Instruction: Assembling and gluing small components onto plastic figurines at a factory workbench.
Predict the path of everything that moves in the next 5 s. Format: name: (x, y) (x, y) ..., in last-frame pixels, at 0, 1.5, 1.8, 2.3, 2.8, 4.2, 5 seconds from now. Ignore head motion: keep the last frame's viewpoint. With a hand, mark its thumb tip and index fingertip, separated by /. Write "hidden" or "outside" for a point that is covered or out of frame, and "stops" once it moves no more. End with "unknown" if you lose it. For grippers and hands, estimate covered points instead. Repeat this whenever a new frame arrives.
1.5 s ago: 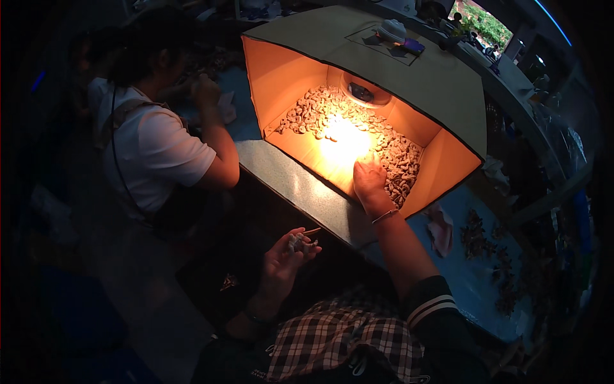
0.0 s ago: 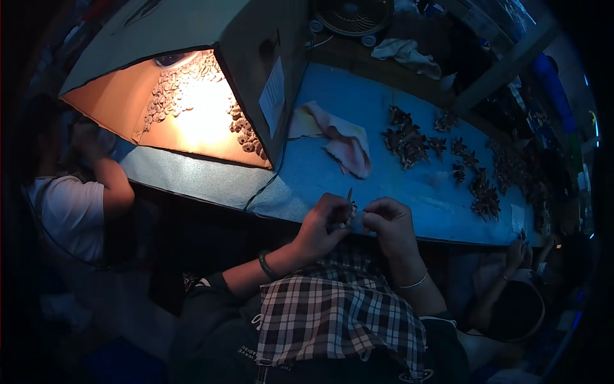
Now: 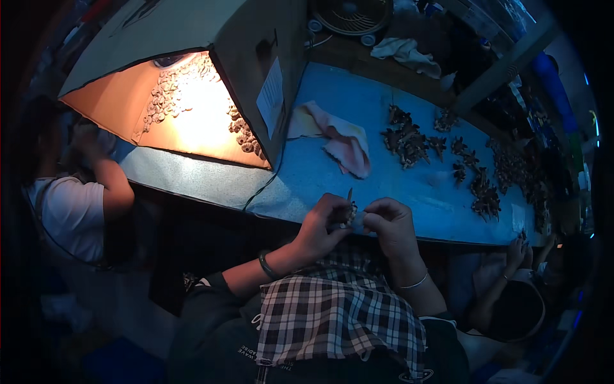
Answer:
brown plastic figurine: (348, 211) (379, 207) (379, 208) (381, 207) (383, 203) stops
small plastic figurine limb: (364, 212) (378, 202) (380, 205) (381, 206) (387, 198) hidden hidden
left hand: (350, 231)/(347, 205) (375, 213)/(376, 198) (374, 215)/(372, 204) (378, 213)/(381, 200) (377, 205)/(384, 194) (371, 203)/(385, 196) (370, 203)/(382, 196)
right hand: (363, 216)/(364, 209) (382, 203)/(381, 198) (383, 203)/(385, 201) (383, 202)/(385, 199) (396, 206)/(399, 197) unknown

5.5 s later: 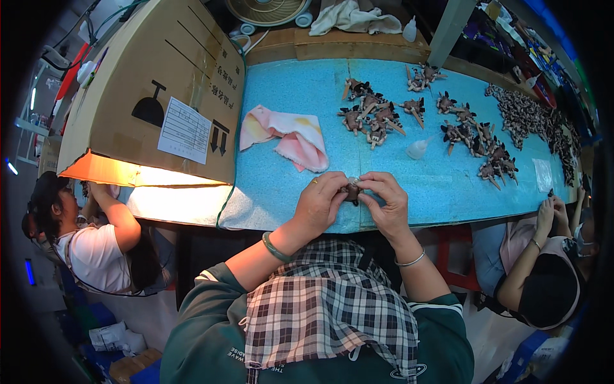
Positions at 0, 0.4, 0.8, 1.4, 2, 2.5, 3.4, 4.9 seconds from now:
left hand: (342, 192)/(349, 181) (342, 196)/(352, 185) (344, 193)/(351, 181) (348, 192)/(354, 181) (344, 192)/(351, 180) (344, 193)/(350, 182) (348, 197)/(349, 179) (354, 198)/(354, 187)

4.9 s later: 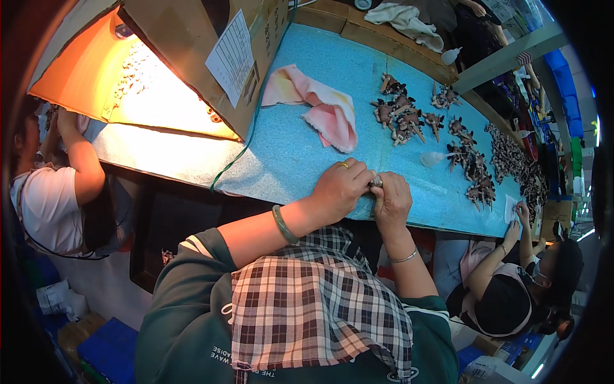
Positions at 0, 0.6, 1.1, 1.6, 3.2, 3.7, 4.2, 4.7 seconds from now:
brown plastic figurine: (375, 181) (376, 177) (379, 171) (375, 174) (373, 178) (373, 179) (371, 179) (361, 189)
left hand: (367, 188)/(371, 177) (367, 186)/(372, 173) (371, 176)/(379, 161) (367, 175)/(378, 163) (369, 183)/(374, 168) (364, 186)/(371, 171) (363, 189)/(372, 164) (354, 191)/(351, 186)
right hand: (369, 185)/(378, 177) (371, 181)/(377, 171) (375, 178)/(386, 163) (377, 178)/(384, 166) (376, 184)/(386, 173) (377, 184)/(387, 172) (370, 186)/(374, 169) (360, 195)/(367, 188)

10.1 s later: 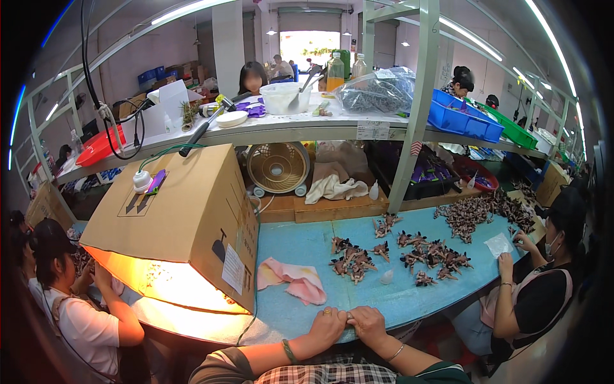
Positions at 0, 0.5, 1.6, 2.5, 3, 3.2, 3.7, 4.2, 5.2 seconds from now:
brown plastic figurine: (348, 318) (344, 319) (351, 317) (338, 333) (346, 332) (346, 334) (338, 342) (344, 350) (346, 359)
left hand: (341, 322)/(338, 320) (338, 321)/(335, 321) (343, 321)/(340, 319) (339, 338)/(345, 332) (327, 320)/(345, 325) (337, 328)/(347, 326) (335, 328)/(334, 329) (340, 344)/(338, 341) (341, 368)/(343, 358)
right hand: (347, 321)/(351, 316) (343, 322)/(346, 316) (347, 321)/(351, 316) (358, 327)/(353, 314) (351, 328)/(348, 315) (347, 331)/(346, 319) (348, 332)/(337, 333) (348, 343)/(340, 343) (348, 363)/(344, 354)

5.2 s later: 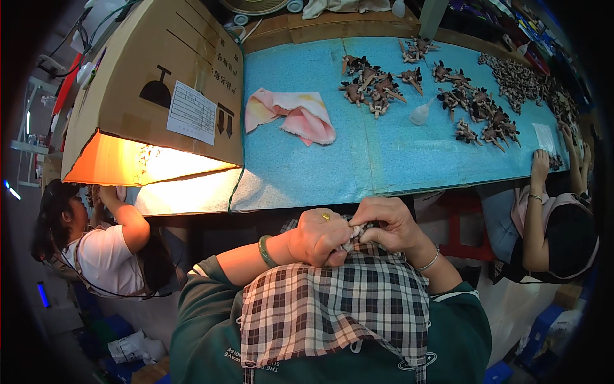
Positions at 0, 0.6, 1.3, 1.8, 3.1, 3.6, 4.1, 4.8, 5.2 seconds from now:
brown plastic figurine: (355, 233) (361, 225) (363, 230) (362, 229) (340, 209) (343, 231) (344, 233) stops
left hand: (348, 247)/(351, 233) (354, 240)/(356, 220) (357, 251)/(356, 231) (356, 251)/(357, 230) (338, 198)/(348, 203) (348, 214)/(355, 225) (345, 216)/(354, 225) stops
right hand: (357, 241)/(353, 225) (366, 230)/(357, 214) (362, 235)/(357, 223) (362, 234)/(356, 221) (360, 205)/(354, 194) (359, 243)/(356, 230) (359, 241)/(360, 232) stops

